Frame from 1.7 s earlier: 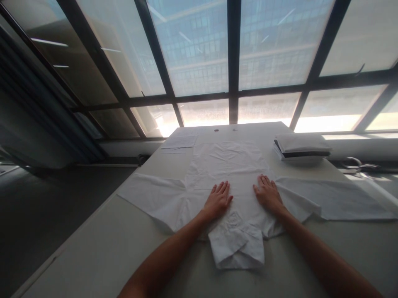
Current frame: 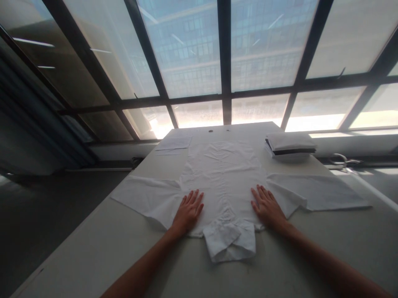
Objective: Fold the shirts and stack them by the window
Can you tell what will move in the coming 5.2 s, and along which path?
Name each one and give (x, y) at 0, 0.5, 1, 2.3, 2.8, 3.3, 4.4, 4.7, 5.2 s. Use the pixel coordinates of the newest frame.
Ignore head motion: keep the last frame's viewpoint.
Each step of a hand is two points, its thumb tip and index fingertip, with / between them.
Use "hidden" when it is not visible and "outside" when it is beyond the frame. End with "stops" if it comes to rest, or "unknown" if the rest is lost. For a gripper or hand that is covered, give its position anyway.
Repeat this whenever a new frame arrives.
left hand: (202, 205)/(204, 194) (200, 206)/(200, 194) (223, 181)/(222, 173) (223, 182)/(223, 174) (222, 187)/(226, 176) (222, 183)/(223, 174) stops
right hand: (253, 202)/(252, 189) (255, 204)/(252, 191) (257, 200)/(253, 188) (248, 200)/(248, 189) (214, 179)/(217, 171) (232, 169)/(236, 162) (224, 178)/(225, 170) (241, 168)/(245, 161) (223, 178)/(222, 170)

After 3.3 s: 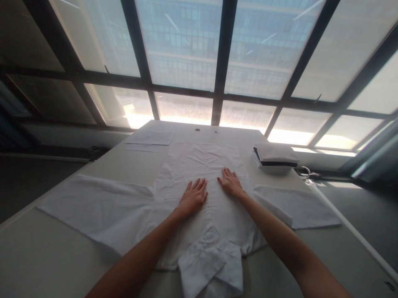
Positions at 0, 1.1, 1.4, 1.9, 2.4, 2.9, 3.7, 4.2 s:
right hand: (218, 178)/(223, 170) (209, 187)/(210, 178) (228, 176)/(232, 169) (207, 187)/(207, 177) (234, 172)/(237, 165) (231, 171)/(232, 163) stops

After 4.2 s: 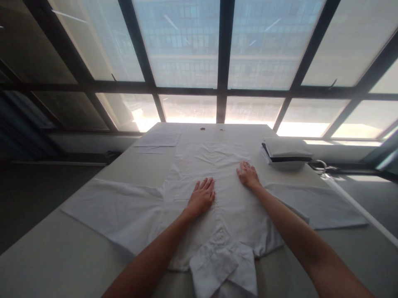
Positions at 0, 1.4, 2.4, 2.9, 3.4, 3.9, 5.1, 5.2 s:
left hand: (214, 192)/(215, 181) (219, 190)/(220, 179) (182, 175)/(176, 169) (215, 185)/(213, 176) (218, 188)/(218, 178) stops
right hand: (238, 169)/(241, 162) (221, 184)/(218, 174) (220, 183)/(220, 174) (220, 183)/(220, 174) (218, 180)/(217, 172) unknown

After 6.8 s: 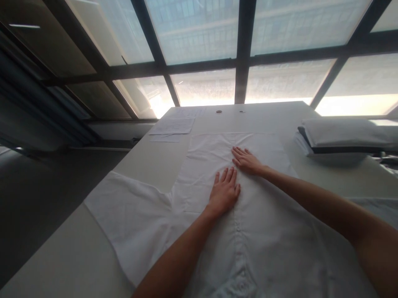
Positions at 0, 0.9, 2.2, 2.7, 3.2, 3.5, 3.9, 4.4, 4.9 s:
left hand: (240, 184)/(237, 170) (240, 185)/(237, 171) (239, 184)/(237, 170) (231, 166)/(230, 157) (204, 144)/(200, 139) (231, 154)/(230, 145) (224, 139)/(223, 133) (241, 145)/(237, 138) (247, 141)/(242, 135)
right hand: (233, 160)/(230, 151) (250, 136)/(256, 130) (240, 165)/(241, 156) (243, 165)/(245, 155) unknown

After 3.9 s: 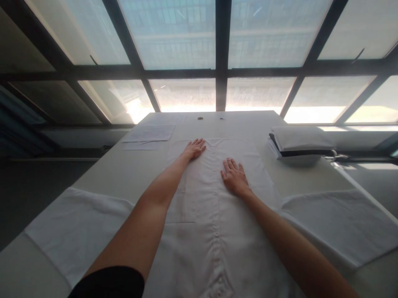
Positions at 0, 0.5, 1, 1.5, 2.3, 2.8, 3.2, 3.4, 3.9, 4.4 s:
left hand: (205, 147)/(205, 141) (222, 152)/(218, 145) (227, 148)/(222, 142) (223, 144)/(220, 138) (209, 166)/(207, 155) (215, 177)/(212, 166) (217, 180)/(217, 168) (219, 188)/(220, 175) (184, 190)/(181, 177) (179, 190)/(179, 180)
right hand: (222, 171)/(225, 161) (222, 171)/(224, 161) (222, 171)/(224, 161) (222, 171)/(224, 161) (222, 172)/(224, 161) (232, 171)/(232, 161) (233, 179)/(233, 167) (220, 191)/(220, 178) (244, 188)/(246, 175) (248, 188)/(248, 177)

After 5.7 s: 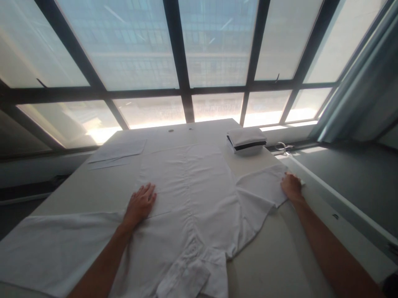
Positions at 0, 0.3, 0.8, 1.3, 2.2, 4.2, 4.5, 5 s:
left hand: (154, 194)/(154, 186) (154, 193)/(154, 186) (154, 193)/(154, 185) (155, 193)/(155, 185) (195, 190)/(197, 189) (151, 172)/(147, 166) (211, 187)/(214, 179) (246, 239)/(254, 217)
right hand: (284, 178)/(285, 174) (278, 172)/(278, 165) (267, 174)/(268, 169) (267, 177)/(269, 168) (240, 183)/(236, 181) (233, 180)/(230, 175) stops

